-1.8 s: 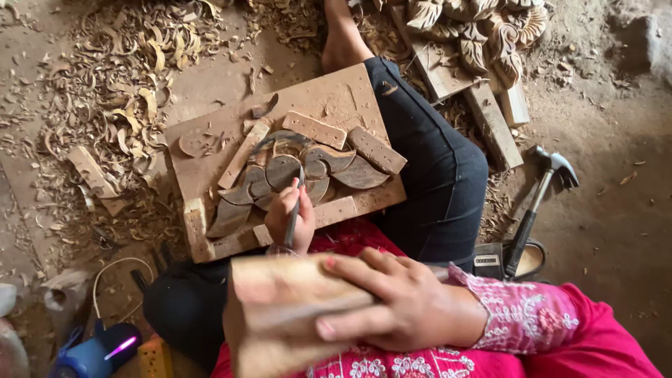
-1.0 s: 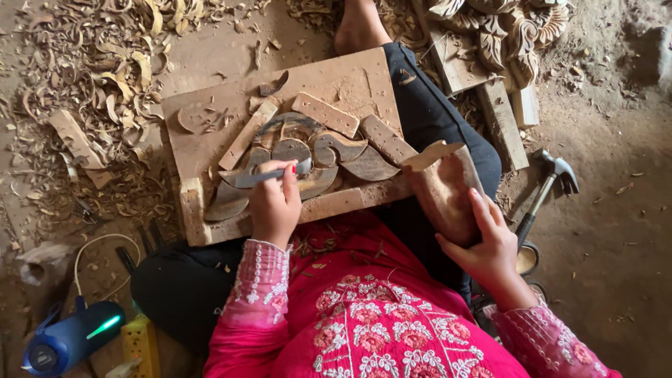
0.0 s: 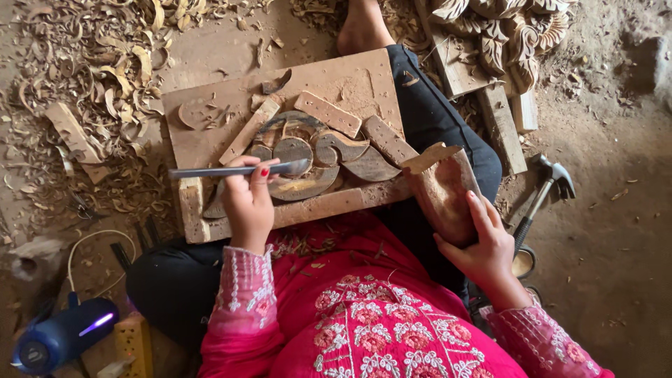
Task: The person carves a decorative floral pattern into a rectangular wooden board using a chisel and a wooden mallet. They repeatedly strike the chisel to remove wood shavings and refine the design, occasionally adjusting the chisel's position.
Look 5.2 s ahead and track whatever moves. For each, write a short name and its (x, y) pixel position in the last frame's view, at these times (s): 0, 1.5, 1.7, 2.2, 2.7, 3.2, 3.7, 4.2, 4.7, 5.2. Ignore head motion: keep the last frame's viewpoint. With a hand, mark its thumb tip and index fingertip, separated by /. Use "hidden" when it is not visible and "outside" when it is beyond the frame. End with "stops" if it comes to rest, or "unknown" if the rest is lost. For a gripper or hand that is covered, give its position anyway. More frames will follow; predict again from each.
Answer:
metal carving chisel: (242, 170) hidden hidden hidden (266, 177) (304, 182) (301, 211) (298, 242) (319, 215) (325, 226)
wooden block mallet: (444, 195) (381, 214) (360, 160) (310, 150) (452, 171) (437, 173) (287, 184) (417, 204) (342, 300) (428, 256)
left hand: (261, 166)/(255, 163) (326, 175)/(318, 168) (318, 168)/(317, 151) (314, 168)/(310, 158) (294, 175)/(290, 172) (313, 176)/(308, 169) (313, 165)/(308, 140) (304, 224)/(304, 219) (320, 207)/(321, 205) (322, 214)/(325, 210)
right hand: (438, 238)/(470, 193) (401, 260)/(413, 165) (393, 254)/(414, 153) (357, 231)/(334, 122) (450, 222)/(486, 126) (459, 275)/(510, 152) (322, 257)/(255, 152) (431, 267)/(451, 175) (391, 338)/(370, 297) (439, 305)/(464, 264)

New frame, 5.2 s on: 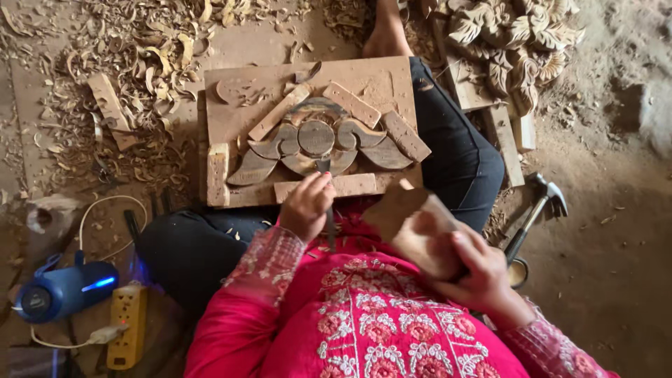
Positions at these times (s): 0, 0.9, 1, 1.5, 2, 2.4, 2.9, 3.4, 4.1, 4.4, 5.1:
metal carving chisel: (328, 204) (327, 206) (330, 203) (292, 189) (232, 185) (245, 179) (93, 229) (77, 208) (269, 122) (271, 113) (291, 113)
wooden block mallet: (420, 231) (424, 227) (426, 227) (379, 244) (408, 194) (400, 181) (407, 187) (422, 188) (405, 187) stops
left hand: (326, 193)/(329, 188) (325, 187)/(325, 185) (331, 190)/(329, 187) (306, 171)/(312, 169) (250, 178)/(251, 181) (264, 191)/(260, 196) (108, 232)/(125, 231) (95, 206)/(92, 202) (285, 141)/(280, 134) (286, 133)/(279, 128) (299, 137)/(294, 133)
right hand: (427, 280)/(452, 233) (426, 274)/(460, 234) (429, 276)/(459, 236) (400, 281)/(412, 242) (408, 238)/(442, 178) (396, 222)/(434, 170) (398, 224)/(438, 178) (407, 226)/(452, 181) (395, 227)/(437, 181) (395, 233)/(437, 185) (396, 233)/(438, 185)

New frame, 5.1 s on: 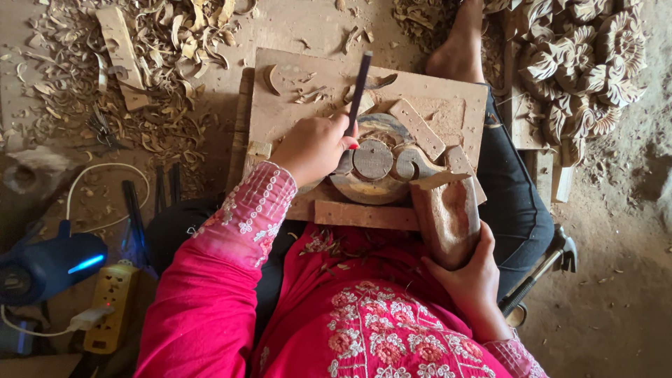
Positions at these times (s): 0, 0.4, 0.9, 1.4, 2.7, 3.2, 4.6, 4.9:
metal carving chisel: (354, 109) (358, 118) (352, 123) (325, 219) (336, 129) (341, 141) (300, 151) (296, 155)
wooden block mallet: (446, 218) (452, 210) (503, 40) (503, 73) (599, 64) (384, 89) (451, 176) (451, 163)
left hand: (357, 139)/(350, 133) (359, 147)/(351, 129) (355, 146)/(346, 143) (337, 189)/(337, 189) (350, 138)/(342, 139) (351, 144)/(345, 145) (329, 147)/(320, 143) (327, 148)/(318, 143)
right hand: (427, 260)/(484, 222) (439, 246)/(493, 203) (468, 73)/(481, 28) (467, 155)/(577, 84) (440, 120)/(532, 2) (428, 100)/(415, 44) (446, 222)/(490, 168) (446, 216)/(497, 158)

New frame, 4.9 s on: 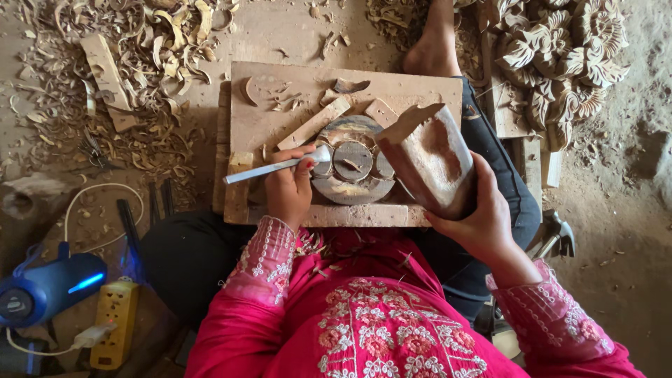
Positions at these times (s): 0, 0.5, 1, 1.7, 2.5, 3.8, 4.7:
metal carving chisel: (278, 166) (292, 156) (299, 152) (299, 190) (297, 180) (301, 154) (304, 105)
wooden block mallet: (428, 161) (429, 93) (352, 50) (435, 142) (425, 192) (398, 127) (428, 189)
left hand: (308, 157)/(299, 153) (316, 150)/(310, 146) (315, 155)/(310, 147) (322, 164)/(315, 157) (314, 157)/(303, 159) (310, 152)/(307, 138) (321, 119)/(310, 117)
right hand: (429, 213)/(471, 152) (420, 177)/(496, 92) (318, 117)/outside (431, 197)/(476, 125) (424, 236)/(456, 183) (420, 192)/(449, 123) (429, 241)/(462, 178)

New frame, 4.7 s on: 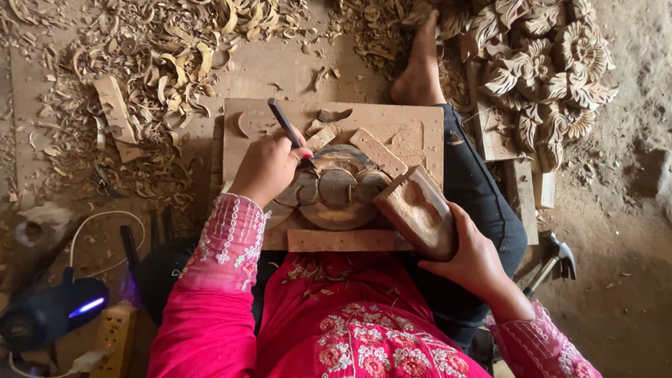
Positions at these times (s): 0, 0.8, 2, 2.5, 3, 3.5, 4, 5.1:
metal carving chisel: (294, 136) (318, 138) (282, 137) (316, 136) (316, 118) (344, 134) (341, 142) (345, 137)
wooden block mallet: (418, 212) (556, 76) (407, 215) (412, 217) (413, 216) (586, 107) (412, 113) (403, 208)
left hand: (310, 149)/(300, 147) (324, 152)/(320, 151) (293, 151)/(293, 153) (324, 155)/(316, 152) (323, 138)/(317, 134) (338, 152)/(336, 145) (326, 160)/(331, 150) (352, 145)/(352, 154)
right hand: (422, 263)/(450, 201) (429, 165)/(473, 96) (417, 258)/(440, 199) (417, 262)/(447, 203) (420, 260)/(449, 202) (440, 188)/(498, 119) (435, 151)/(457, 82) (405, 252)/(435, 198)

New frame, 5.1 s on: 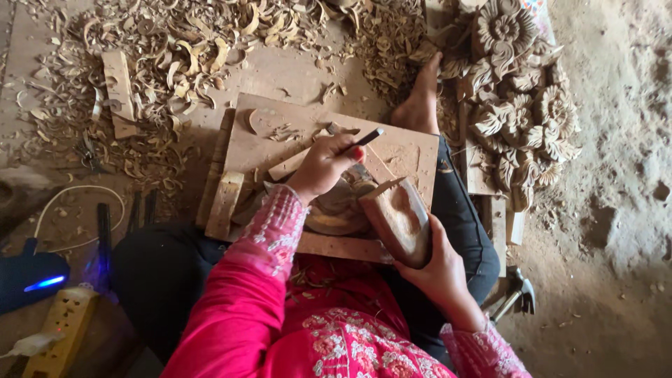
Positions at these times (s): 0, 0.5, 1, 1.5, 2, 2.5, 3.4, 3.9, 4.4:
metal carving chisel: (355, 145) (295, 138) (397, 178) (380, 149) (319, 161) (269, 170) (250, 187) (251, 193) (264, 203)
wooden block mallet: (399, 220) (402, 223) (415, 229) (451, 138) (493, 141) (405, 219) stops
left hand: (361, 153)/(359, 162) (289, 144)/(300, 144) (397, 178)/(395, 181) (378, 146)/(377, 158) (322, 138)/(334, 144) (316, 175)/(299, 170) (272, 183)/(263, 180) (268, 189)/(265, 183) (283, 196)/(278, 190)
right hand: (396, 263)/(430, 214) (397, 263)/(433, 213) (402, 268)/(439, 218) (465, 181)/(526, 123) (451, 198)/(524, 156) (401, 262)/(438, 209) (405, 264)/(443, 212) stops

